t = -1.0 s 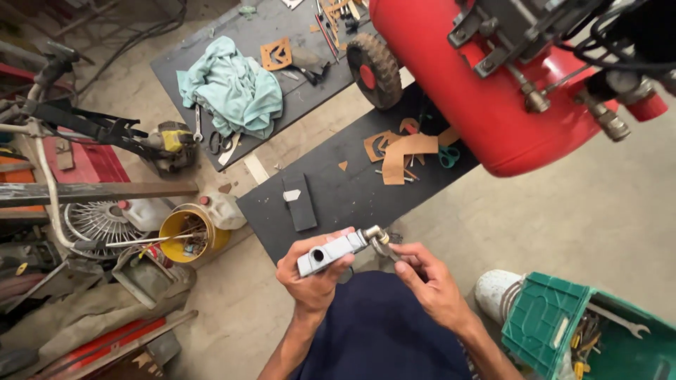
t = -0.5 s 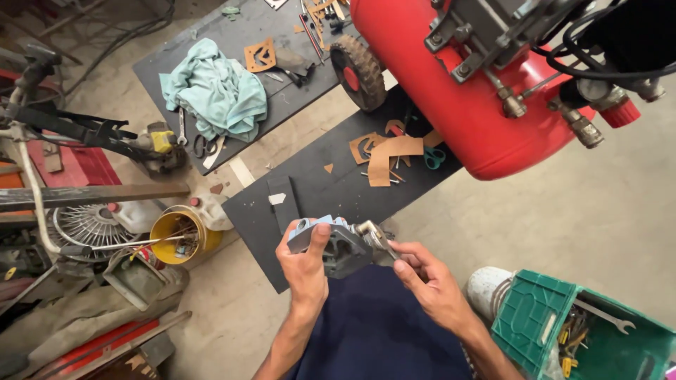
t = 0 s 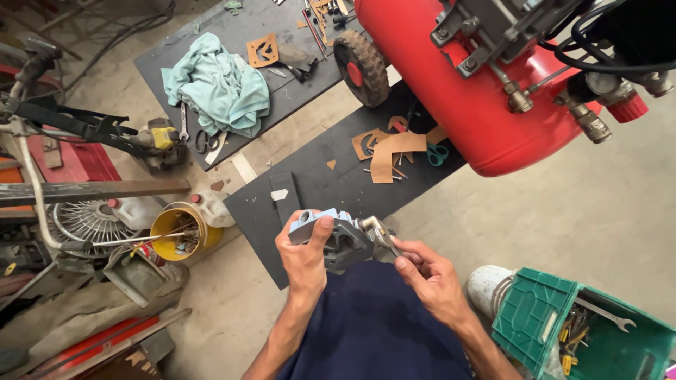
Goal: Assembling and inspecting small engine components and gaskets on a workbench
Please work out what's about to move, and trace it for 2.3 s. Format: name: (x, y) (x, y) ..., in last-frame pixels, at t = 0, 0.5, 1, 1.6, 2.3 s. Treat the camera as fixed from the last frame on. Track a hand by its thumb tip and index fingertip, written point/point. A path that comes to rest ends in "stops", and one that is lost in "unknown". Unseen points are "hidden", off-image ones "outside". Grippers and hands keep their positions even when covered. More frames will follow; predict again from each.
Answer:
grey metal cylinder head with elbow fitting: (335, 239) (332, 238) (332, 236) (330, 232) (302, 217)
small steel wrench: (395, 250) (394, 251) (395, 249) (393, 246) (380, 242)
left hand: (329, 216)/(323, 222) (329, 215)/(325, 223) (331, 213)/(326, 220) (329, 211)/(325, 218) (285, 199)/(286, 203)

